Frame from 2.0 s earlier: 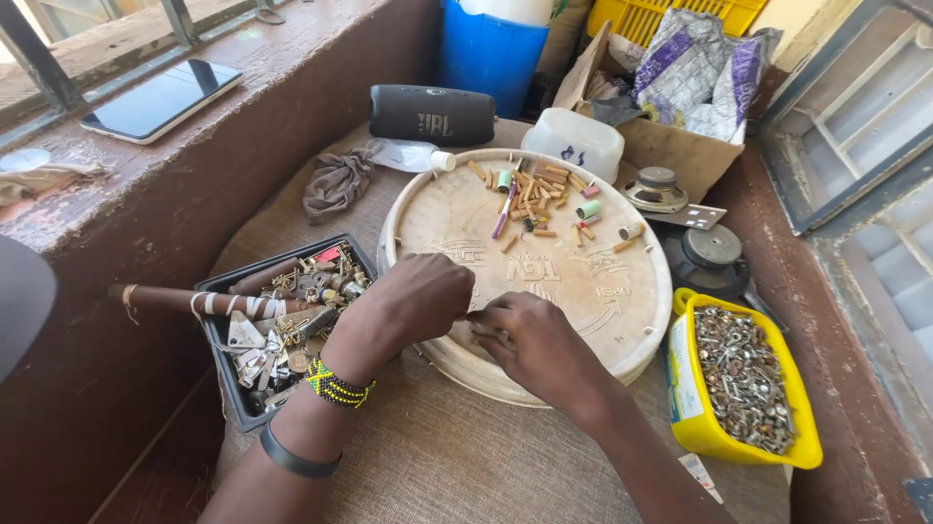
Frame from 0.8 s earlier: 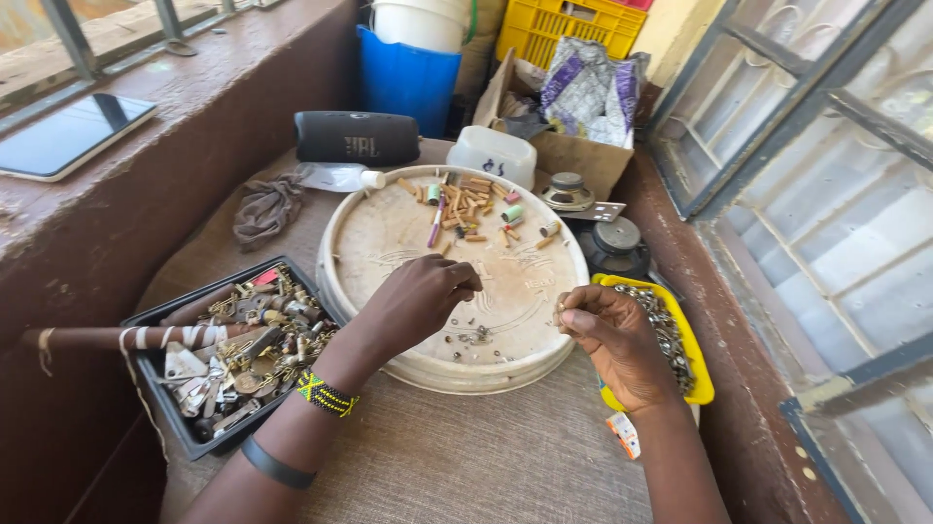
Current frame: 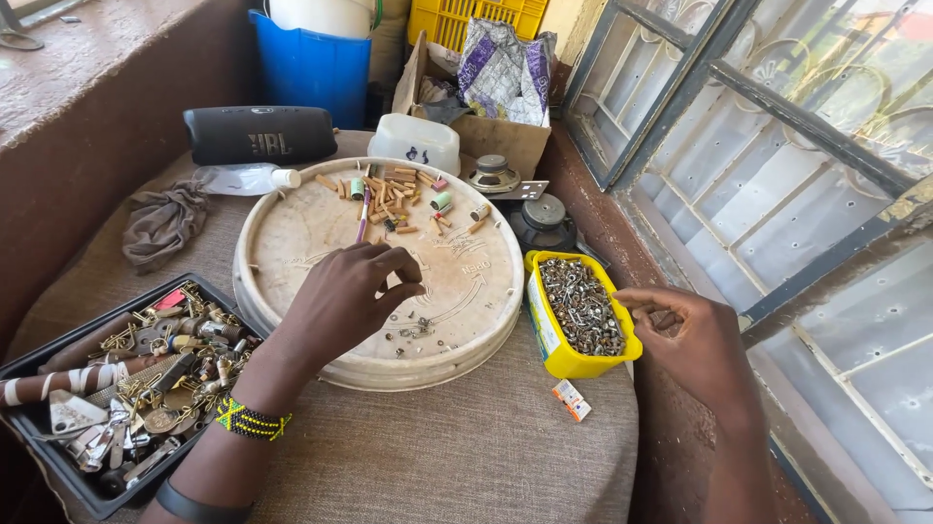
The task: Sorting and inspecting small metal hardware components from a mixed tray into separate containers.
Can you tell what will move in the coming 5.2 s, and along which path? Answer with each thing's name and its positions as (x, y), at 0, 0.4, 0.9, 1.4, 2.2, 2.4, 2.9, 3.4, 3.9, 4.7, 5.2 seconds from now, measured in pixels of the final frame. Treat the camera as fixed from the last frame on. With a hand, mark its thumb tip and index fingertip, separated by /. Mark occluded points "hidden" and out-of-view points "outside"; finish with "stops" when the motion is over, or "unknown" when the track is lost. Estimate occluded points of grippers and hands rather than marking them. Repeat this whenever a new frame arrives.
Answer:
tiny metal piece: hidden hidden hidden (374, 308) (480, 335) hidden hidden hidden hidden hidden hidden
left hand: (419, 288)/(412, 283) (452, 300)/(438, 303) (395, 293)/(390, 277) (362, 298)/(362, 305) (470, 334)/(474, 329) (460, 316)/(460, 315) (443, 340)/(447, 338) (395, 294)/(399, 289) (392, 346)/(395, 334) (403, 345)/(404, 332) (417, 324)/(418, 313)
right hand: (640, 321)/(620, 292) (450, 310)/(447, 287) (501, 296)/(501, 288) (616, 311)/(614, 299) (478, 348)/(475, 319) (513, 341)/(516, 324) (586, 301)/(584, 281) (418, 326)/(401, 317) (432, 338)/(429, 328) (620, 288)/(617, 286) (557, 305)/(547, 300)

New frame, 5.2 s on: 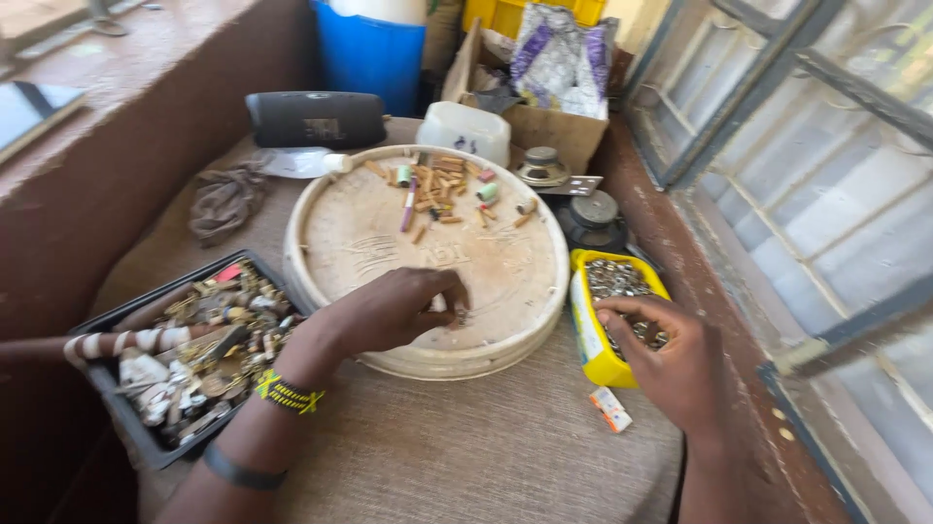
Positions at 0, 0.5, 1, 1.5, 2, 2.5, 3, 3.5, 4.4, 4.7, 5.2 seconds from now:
left hand: (457, 319)/(458, 308) (480, 275)/(478, 259) (428, 333)/(424, 320) (466, 309)/(462, 313) (493, 317)/(488, 310) (413, 306)/(413, 303) (403, 301)/(398, 294) (422, 306)/(420, 305) (440, 296)/(442, 288) (427, 291)/(459, 293) (452, 290)/(462, 288)
right hand: (605, 312)/(595, 306) (495, 296)/(492, 282) (670, 325)/(670, 306) (578, 331)/(571, 310) (497, 335)/(503, 307) (687, 333)/(682, 317) (568, 336)/(548, 326) (456, 322)/(441, 316) (575, 297)/(568, 290) (690, 330)/(678, 325) (705, 355)/(685, 328)

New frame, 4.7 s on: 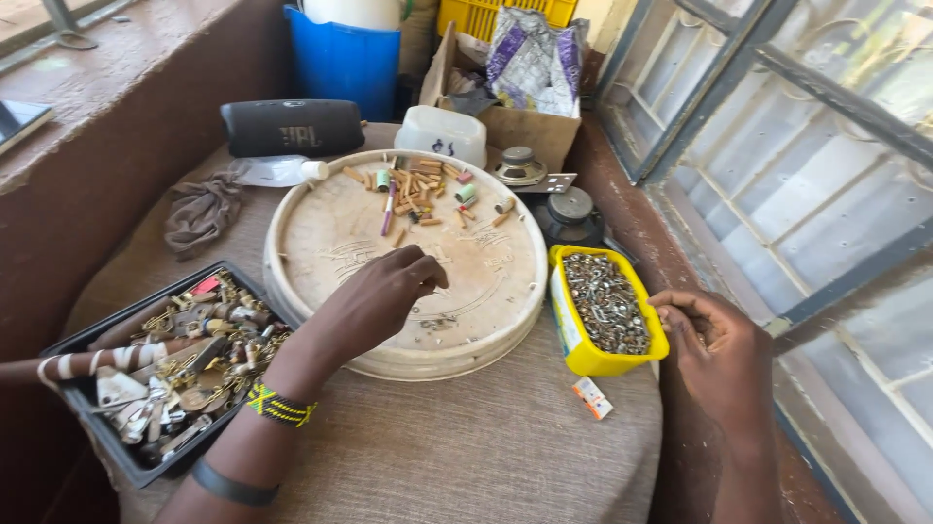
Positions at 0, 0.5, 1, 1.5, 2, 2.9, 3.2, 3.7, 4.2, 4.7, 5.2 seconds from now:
tiny metal piece: hidden (445, 285) (452, 282) (474, 293) hidden hidden hidden hidden hidden hidden hidden
tiny metal piece: hidden hidden hidden hidden hidden hidden hidden hidden (447, 289) (463, 297) (476, 300)
left hand: (410, 287)/(441, 287) (434, 284)/(444, 282) (439, 282)/(450, 279) (470, 292)/(477, 267) (411, 302)/(404, 311) (409, 294)/(418, 274) (414, 289)/(417, 274) (428, 286)/(429, 275) (440, 285)/(447, 281) (457, 289)/(459, 288) (472, 295)/(469, 285)
right hand: (664, 310)/(653, 305) (679, 333)/(659, 308) (658, 325)/(658, 294) (476, 310)/(475, 291) (652, 289)/(654, 275) (439, 318)/(431, 324) (442, 320)/(437, 323) (468, 303)/(466, 294) (658, 307)/(651, 294) (604, 309)/(593, 295) (486, 327)/(489, 295)

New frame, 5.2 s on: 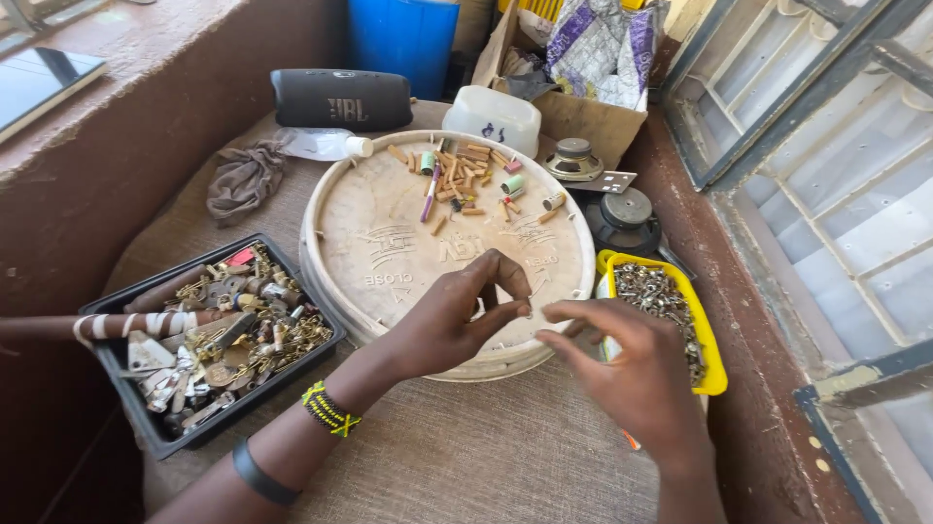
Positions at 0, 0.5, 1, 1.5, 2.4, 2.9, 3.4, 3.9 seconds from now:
left hand: (525, 308)/(522, 296) (445, 292)/(465, 305) (447, 317)/(466, 329) (449, 311)/(457, 317) (463, 316)/(482, 294) (472, 324)/(484, 309) (484, 313)/(482, 296) (465, 282)/(467, 274)
right hand: (537, 345)/(544, 310) (663, 321)/(663, 308) (558, 348)/(542, 318) (485, 335)/(471, 327) (507, 314)/(505, 300) (641, 305)/(641, 290) (630, 322)/(626, 292) (457, 350)/(443, 325)

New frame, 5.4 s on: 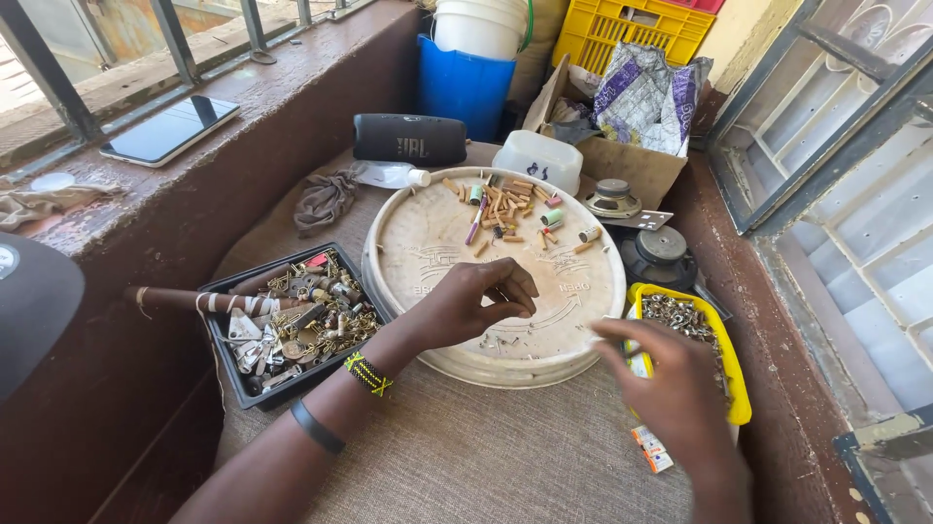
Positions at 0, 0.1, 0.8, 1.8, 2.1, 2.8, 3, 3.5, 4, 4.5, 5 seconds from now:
left hand: (531, 313)/(531, 298) (533, 316)/(532, 294) (532, 331)/(536, 319) (526, 334)/(521, 343) (510, 330)/(505, 333) (494, 329)/(493, 331) (493, 326)/(493, 335) (495, 321)/(490, 320) (485, 312)/(490, 318) (491, 313)/(499, 319) (497, 326)/(494, 327)
right hand: (593, 352)/(591, 324) (541, 346)/(541, 310) (594, 307)/(590, 296) (584, 316)/(576, 302) (531, 312)/(518, 301) (531, 332)/(522, 313) (534, 331)/(530, 323) (517, 331)/(514, 325) (504, 334)/(499, 329) (513, 333)/(510, 325) (510, 331)/(510, 323)

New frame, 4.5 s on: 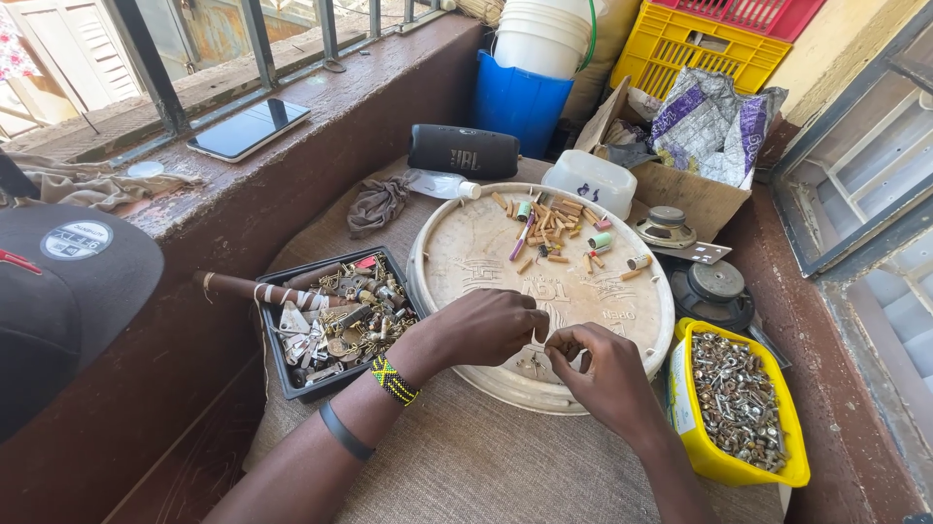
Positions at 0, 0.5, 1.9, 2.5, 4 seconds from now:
tiny pale fragment: hidden hidden hidden (554, 349) (568, 298)
left hand: (530, 333)/(537, 340) (534, 346)/(532, 347) (541, 342)/(529, 341) (539, 349)/(541, 354) (560, 307)/(567, 289)
right hand: (550, 355)/(548, 347) (548, 353)/(548, 345) (538, 365)/(534, 357) (554, 360)/(553, 341) (592, 343)/(589, 323)

